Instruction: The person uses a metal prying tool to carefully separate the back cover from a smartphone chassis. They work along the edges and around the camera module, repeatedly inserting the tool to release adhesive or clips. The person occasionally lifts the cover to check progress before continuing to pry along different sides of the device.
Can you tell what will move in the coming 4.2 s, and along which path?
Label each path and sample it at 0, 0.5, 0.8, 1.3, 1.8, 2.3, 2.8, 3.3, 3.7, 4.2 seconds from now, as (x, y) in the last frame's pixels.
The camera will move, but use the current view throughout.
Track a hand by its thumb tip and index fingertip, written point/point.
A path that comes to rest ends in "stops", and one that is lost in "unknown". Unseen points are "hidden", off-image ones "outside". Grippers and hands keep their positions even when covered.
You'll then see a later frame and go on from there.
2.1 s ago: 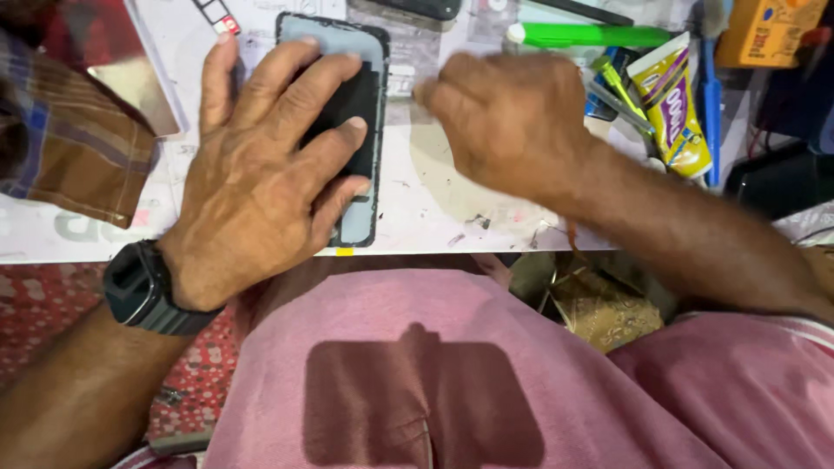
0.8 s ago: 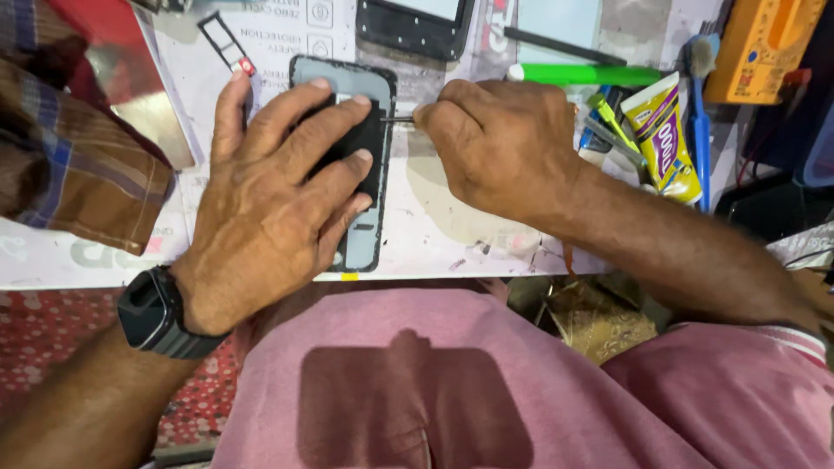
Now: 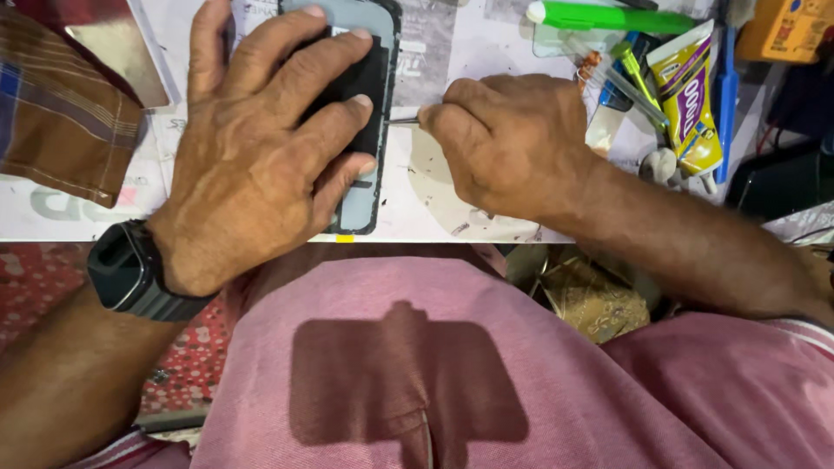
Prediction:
phone back cover: (334, 109) (340, 120) (344, 129) (334, 119) (330, 111) (337, 104) (331, 109) stops
metal tweezers (prying tool): (420, 120) (413, 132) (412, 143) (404, 156) (401, 154) (404, 149) (405, 124) (406, 141) (415, 116) (414, 115)
left hand: (360, 167)/(357, 117) (366, 140)/(362, 105) (381, 127)/(371, 95) (373, 124)/(356, 91) (359, 131)/(353, 84) (352, 122)/(358, 83) (348, 132)/(355, 88) (349, 138)/(359, 92) (347, 136)/(360, 91) (353, 147)/(347, 100)
right hand: (433, 128)/(437, 123) (428, 134)/(428, 129) (433, 139)/(428, 143) (416, 157)/(429, 161) (415, 159)/(419, 155) (416, 150)/(415, 141) (416, 134)/(429, 128) (428, 156)/(425, 144) (437, 131)/(440, 129) (426, 128)/(434, 127)

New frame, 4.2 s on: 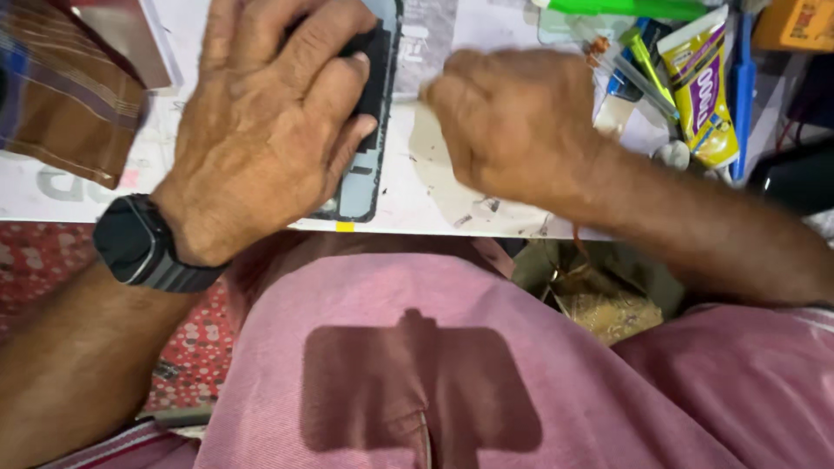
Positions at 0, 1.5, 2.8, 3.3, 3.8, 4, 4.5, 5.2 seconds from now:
metal tweezers (prying tool): (421, 99) (424, 117) (437, 89) (427, 149) (418, 180) (420, 175) (420, 174) (420, 183)
left hand: (360, 131)/(354, 83) (355, 124)/(352, 81) (361, 127)/(356, 80) (363, 121)/(353, 80) (367, 116)/(346, 92) (366, 112)/(348, 79) (377, 113)/(356, 79) (374, 104)/(343, 85)
right hand: (433, 112)/(441, 111) (444, 113)/(446, 110) (458, 96)/(454, 95) (442, 152)/(442, 144) (447, 166)/(441, 169) (441, 170)/(446, 171) (443, 171)/(441, 166) (440, 180)/(438, 176)

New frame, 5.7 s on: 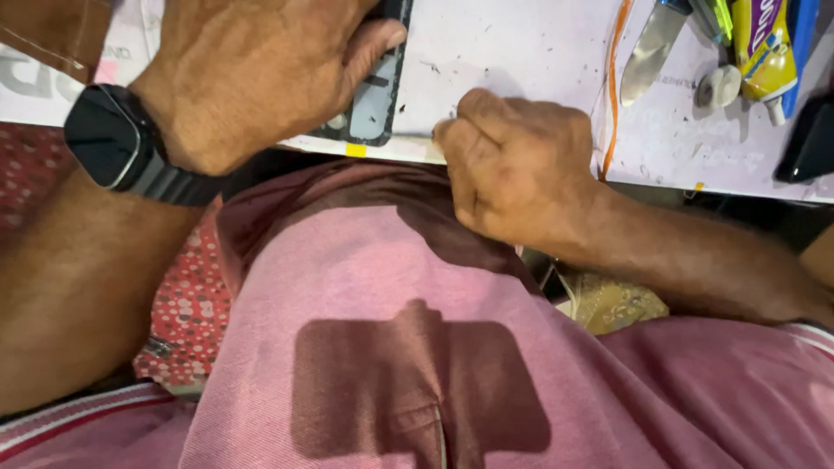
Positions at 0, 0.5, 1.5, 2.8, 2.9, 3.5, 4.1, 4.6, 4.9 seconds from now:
phone back cover: (357, 39) (351, 33) (353, 26) stops
metal tweezers (prying tool): (433, 135) (433, 120) (425, 125) (428, 116) (434, 101) (439, 103) (432, 134) (416, 142) (426, 137)
left hand: (390, 31)/(353, 11) (368, 8)/(355, 10) (377, 15)/(348, 11) (377, 31)/outside (375, 38)/outside (371, 41)/outside (367, 33)/outside (370, 30)/outside (380, 22)/outside
right hand: (452, 140)/(452, 142) (449, 123)/(455, 124) (444, 134)/(447, 137) (442, 117)/(447, 115) (444, 106)/(455, 107) (460, 111)/(471, 125) (455, 141)/(450, 134) (441, 144)/(444, 140) (445, 142)/(441, 140)

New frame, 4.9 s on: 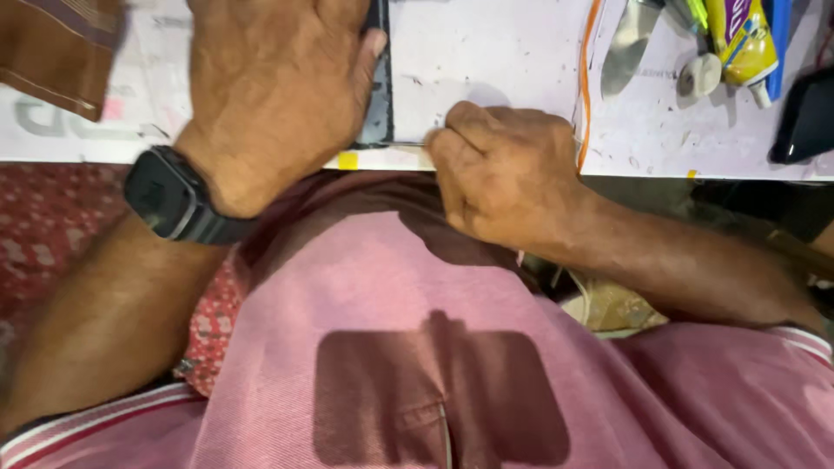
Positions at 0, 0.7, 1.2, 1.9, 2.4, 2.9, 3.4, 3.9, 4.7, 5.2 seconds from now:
phone back cover: (344, 36) (349, 42) (344, 33) (347, 28) (349, 26) (354, 20) (356, 22) (359, 24) (346, 56) hidden
metal tweezers (prying tool): (425, 143) (407, 153) (433, 132) (470, 124) (397, 254) (400, 286) (452, 160) (408, 293) (474, 125) (459, 240)
left hand: (371, 35)/(348, 5) (362, 25)/(343, 30) (363, 23)/(344, 12) (358, 32)/outside (364, 33)/outside (358, 20)/outside unknown
right hand: (444, 148)/(440, 146) (442, 161)/(442, 165) (449, 152)/(448, 146) (465, 132)/(479, 124) (417, 226)/(425, 205) (414, 287)/(449, 272) (450, 195)/(454, 175) (411, 269)/(410, 242) (490, 143)/(484, 120) (483, 231)/(479, 226)

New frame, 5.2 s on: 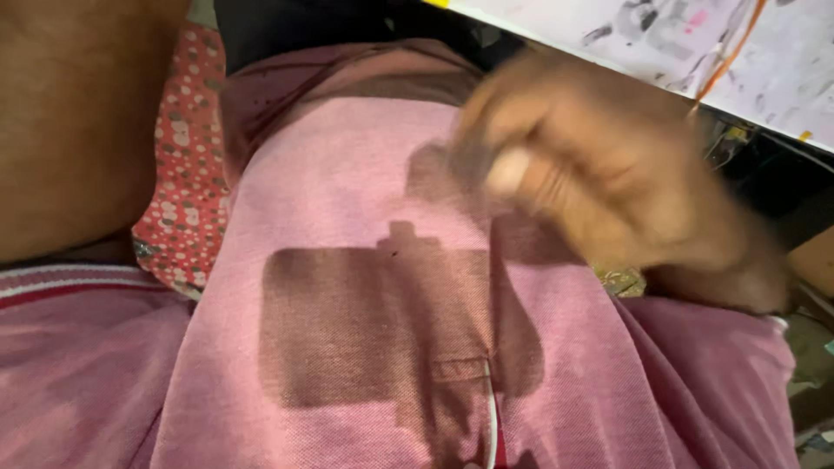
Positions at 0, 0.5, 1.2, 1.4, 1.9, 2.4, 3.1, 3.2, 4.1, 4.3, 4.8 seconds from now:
metal tweezers (prying tool): (472, 167) (423, 201) outside outside outside outside outside outside outside outside outside
right hand: (502, 159)/(495, 155) (442, 250)/(429, 238) outside outside outside outside outside outside outside outside outside

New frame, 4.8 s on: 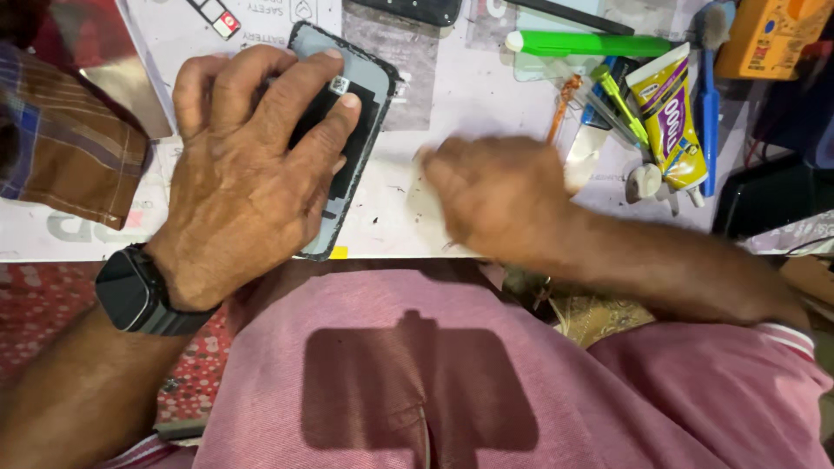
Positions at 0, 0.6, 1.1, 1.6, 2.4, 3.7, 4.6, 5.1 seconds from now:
phone back cover: (317, 138) (321, 143) (319, 139) (322, 136) (322, 138) (280, 151) (258, 163) (267, 155)
metal tweezers (prying tool): (417, 162) (434, 133) (421, 151) (451, 104) (444, 95) (438, 158) (431, 147) (441, 165)
left hand: (338, 163)/(352, 106) (341, 163)/(355, 105) (342, 158)/(358, 103) (342, 160)/(356, 100) (341, 163)/(360, 110) (349, 190)/(351, 167) (357, 176)/(348, 160) (363, 189)/(349, 175)
right hand: (462, 158)/(454, 156) (462, 138)/(453, 129) (450, 157)/(445, 146) (468, 142)/(465, 145) (472, 125)/(467, 110) (457, 167)/(452, 161) (455, 156)/(448, 144) (450, 168)/(452, 163)

